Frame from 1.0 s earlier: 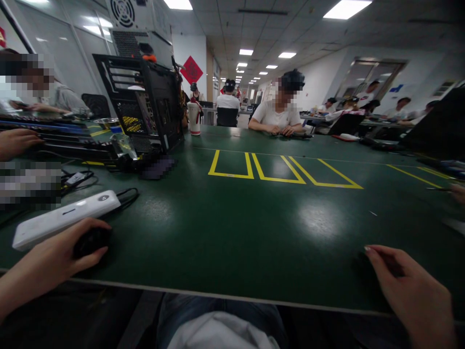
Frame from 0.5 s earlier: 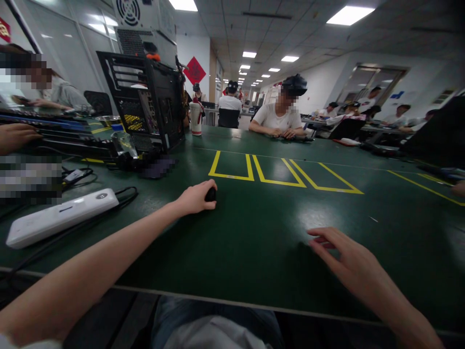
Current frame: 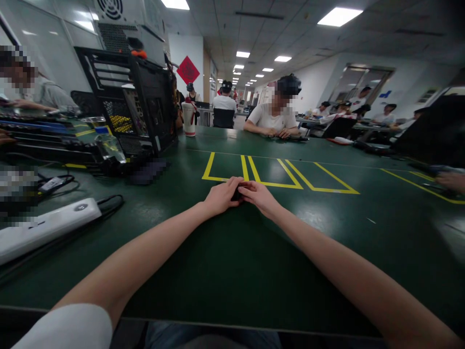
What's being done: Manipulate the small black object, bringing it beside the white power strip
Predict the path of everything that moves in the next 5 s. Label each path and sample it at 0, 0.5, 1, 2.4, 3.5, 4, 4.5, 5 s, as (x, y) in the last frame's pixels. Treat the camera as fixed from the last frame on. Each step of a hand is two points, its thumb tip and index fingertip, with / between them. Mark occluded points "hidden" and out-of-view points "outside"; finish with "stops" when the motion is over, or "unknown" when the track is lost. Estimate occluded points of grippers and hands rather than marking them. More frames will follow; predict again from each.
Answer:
right hand: (238, 189)/(238, 185) (239, 199)/(241, 189) (240, 194)/(238, 188) (239, 196)/(241, 189) (239, 199)/(241, 189) (239, 194)/(238, 188) stops

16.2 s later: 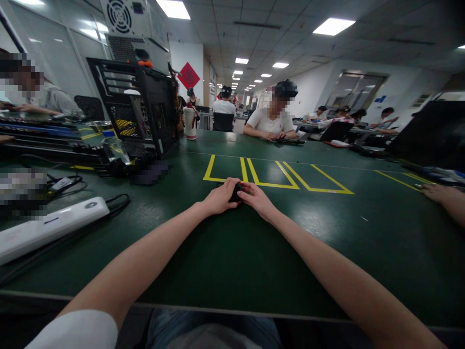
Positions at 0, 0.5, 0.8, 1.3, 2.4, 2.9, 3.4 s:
right hand: (240, 193)/(240, 185) (240, 197)/(241, 187) (241, 193)/(241, 184) (241, 192)/(243, 188) (240, 193)/(240, 189) (243, 199)/(238, 187) (249, 197)/(249, 189)

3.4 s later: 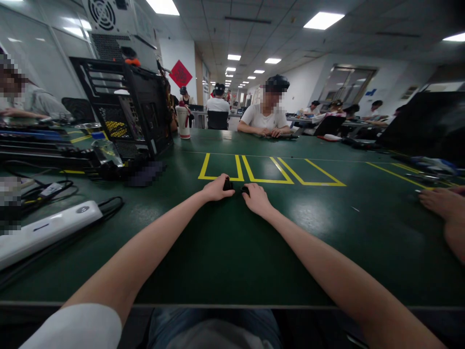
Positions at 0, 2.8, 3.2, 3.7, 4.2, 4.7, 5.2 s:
small black rounded object: (228, 185) hidden (209, 192) (234, 184) (236, 194) stops
right hand: (244, 193)/(244, 186) (375, 248)/(378, 242) (260, 214)/(257, 210) (238, 185)/(238, 181) (240, 199)/(239, 189) (240, 195)/(236, 187) (239, 195)/(238, 189)

